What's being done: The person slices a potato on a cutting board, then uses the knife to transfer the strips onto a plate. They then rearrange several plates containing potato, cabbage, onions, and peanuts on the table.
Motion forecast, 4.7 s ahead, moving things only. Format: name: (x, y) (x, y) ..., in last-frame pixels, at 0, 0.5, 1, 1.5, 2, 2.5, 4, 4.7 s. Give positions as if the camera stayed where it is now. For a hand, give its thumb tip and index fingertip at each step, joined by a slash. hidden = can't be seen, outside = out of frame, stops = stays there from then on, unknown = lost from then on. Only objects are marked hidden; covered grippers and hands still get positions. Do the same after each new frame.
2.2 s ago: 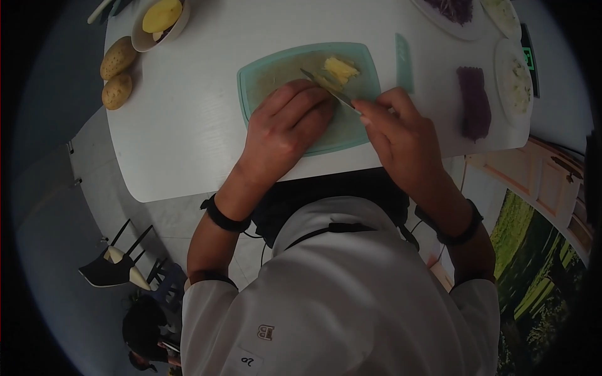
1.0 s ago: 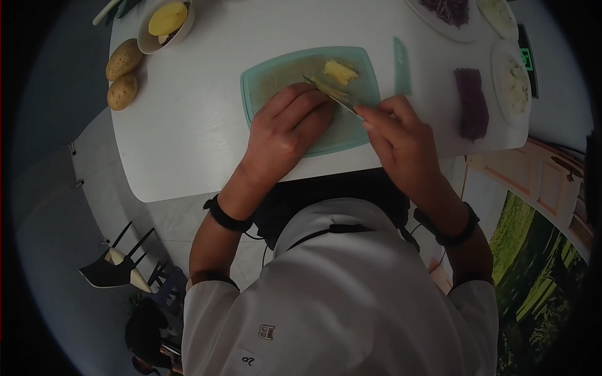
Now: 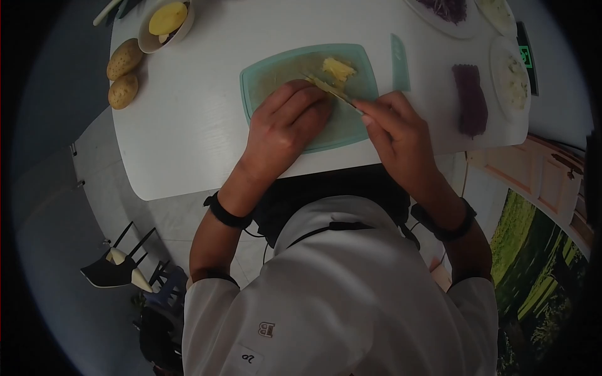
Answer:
small kitchen knife: (343, 98) (345, 96) (347, 90) (338, 95) (342, 100) (333, 96) (334, 84) (347, 95)
left hand: (318, 112)/(324, 103) (320, 112)/(324, 104) (318, 110)/(322, 105) (318, 110)/(323, 106) (317, 111)/(322, 105) (318, 112)/(324, 104) (317, 111)/(321, 108) (317, 119)/(317, 114)
right hand: (363, 118)/(357, 103) (366, 113)/(359, 98) (367, 111)/(360, 96) (360, 115)/(353, 101) (359, 119)/(353, 104) (357, 118)/(349, 101) (355, 101)/(351, 90) (368, 112)/(361, 96)

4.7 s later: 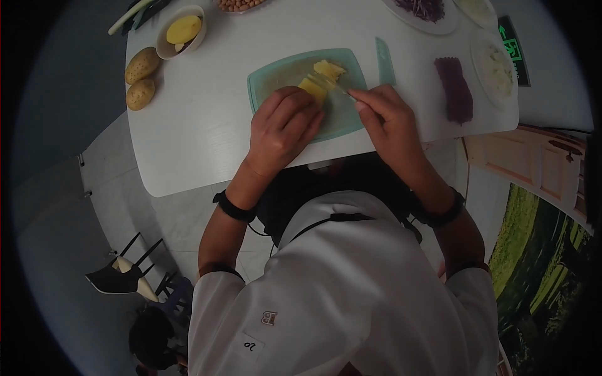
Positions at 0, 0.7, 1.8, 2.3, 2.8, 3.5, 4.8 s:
small kitchen knife: (340, 90) (336, 94) (331, 99) (325, 93) (333, 95) (322, 93) (322, 90)
right hand: (358, 103)/(352, 90) (350, 110)/(344, 94) (350, 121)/(343, 103) (348, 111)/(338, 97) (351, 113)/(344, 97) (343, 113)/(336, 98) (343, 107)/(336, 92)

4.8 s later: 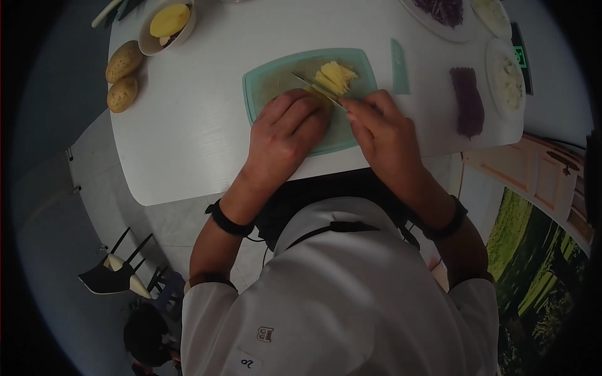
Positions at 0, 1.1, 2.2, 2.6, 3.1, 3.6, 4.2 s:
small kitchen knife: (328, 97) (327, 98) (328, 108) (335, 90) (342, 97) (344, 91) (346, 95)
left hand: (316, 125)/(321, 115) (316, 123)/(322, 113) (314, 127)/(322, 116) (315, 126)/(319, 116) (320, 123)/(320, 118) (343, 154)/(339, 132) (351, 162)/(343, 108)
right hand: (352, 117)/(344, 100) (349, 120)/(344, 105) (351, 133)/(346, 116) (354, 114)/(350, 99) (359, 116)/(356, 100) (355, 116)/(363, 100) (358, 122)/(365, 105)

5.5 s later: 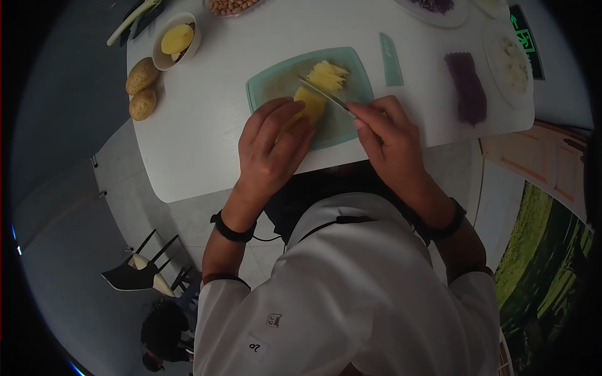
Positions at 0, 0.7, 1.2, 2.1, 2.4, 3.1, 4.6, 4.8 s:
small kitchen knife: (336, 101) (327, 100) (324, 104) (323, 104) (322, 103) (326, 104) (327, 101) (328, 106)
right hand: (356, 120)/(351, 103) (348, 123)/(342, 108) (352, 125)/(338, 108) (352, 127)/(338, 110) (346, 127)/(337, 110) (350, 127)/(341, 110) (353, 120)/(340, 104) (354, 127)/(340, 110)

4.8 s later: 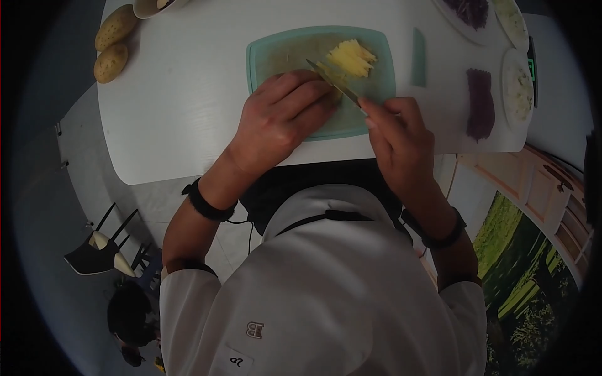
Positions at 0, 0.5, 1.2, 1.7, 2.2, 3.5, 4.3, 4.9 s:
small kitchen knife: (346, 91) (339, 80) (347, 87) (349, 77) (350, 80) (349, 96) (351, 83) (350, 97)
right hand: (371, 121)/(361, 100) (362, 109)/(354, 90) (367, 113)/(361, 95) (364, 102)/(361, 83) (368, 102)/(364, 85) (369, 125)/(365, 107) (367, 104)/(362, 88) (377, 125)/(367, 104)

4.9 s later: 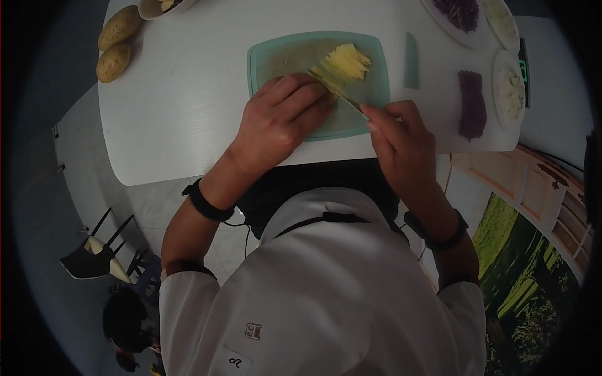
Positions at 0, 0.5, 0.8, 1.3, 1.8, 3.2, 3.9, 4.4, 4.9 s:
small kitchen knife: (346, 99) (339, 93) (336, 83) (342, 100) (338, 96) (335, 92) (340, 101) (332, 91) (343, 79)
right hand: (372, 125)/(363, 106) (362, 120)/(355, 103) (351, 107)/(350, 90) (362, 127)/(359, 108) (358, 123)/(353, 103) (357, 116)/(350, 99) (358, 127)/(355, 109) (354, 115)/(349, 97) (364, 101)/(359, 88)

